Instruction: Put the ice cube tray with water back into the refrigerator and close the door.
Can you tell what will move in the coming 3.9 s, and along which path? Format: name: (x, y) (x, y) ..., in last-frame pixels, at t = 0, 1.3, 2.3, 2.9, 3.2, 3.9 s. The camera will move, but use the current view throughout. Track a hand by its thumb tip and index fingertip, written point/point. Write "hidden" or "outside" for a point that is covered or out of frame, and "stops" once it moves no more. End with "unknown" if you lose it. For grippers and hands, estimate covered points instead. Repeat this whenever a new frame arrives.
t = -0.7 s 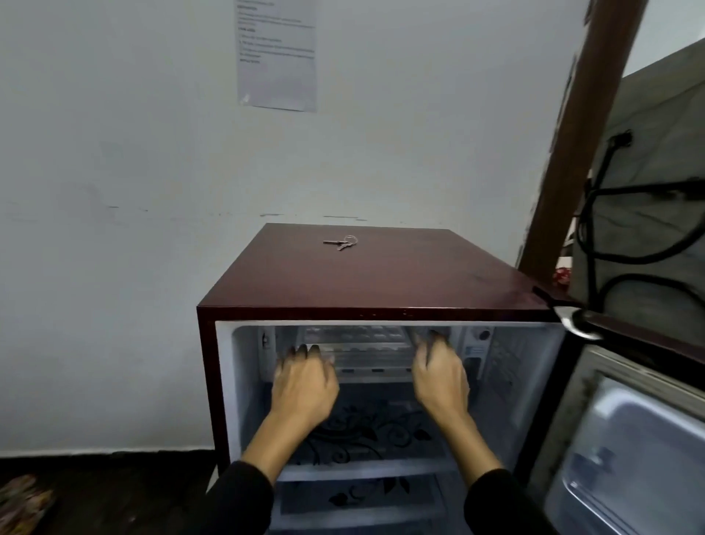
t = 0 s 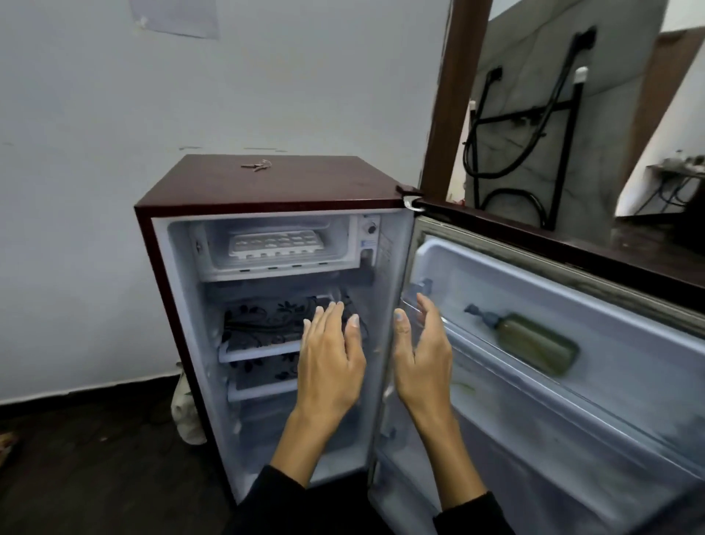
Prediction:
maroon refrigerator door: (534, 381) (579, 451) outside (286, 400) (275, 357) (278, 332)
left hand: (349, 317)/(339, 297) outside/(676, 417) outside/(351, 442) (141, 344)/(138, 296) (137, 301)/(132, 260) (155, 251)/(144, 221)
right hand: (400, 310)/(418, 290) outside (499, 533)/(495, 482) (207, 424)/(228, 390) (159, 361)/(192, 342) (159, 309)/(181, 295)

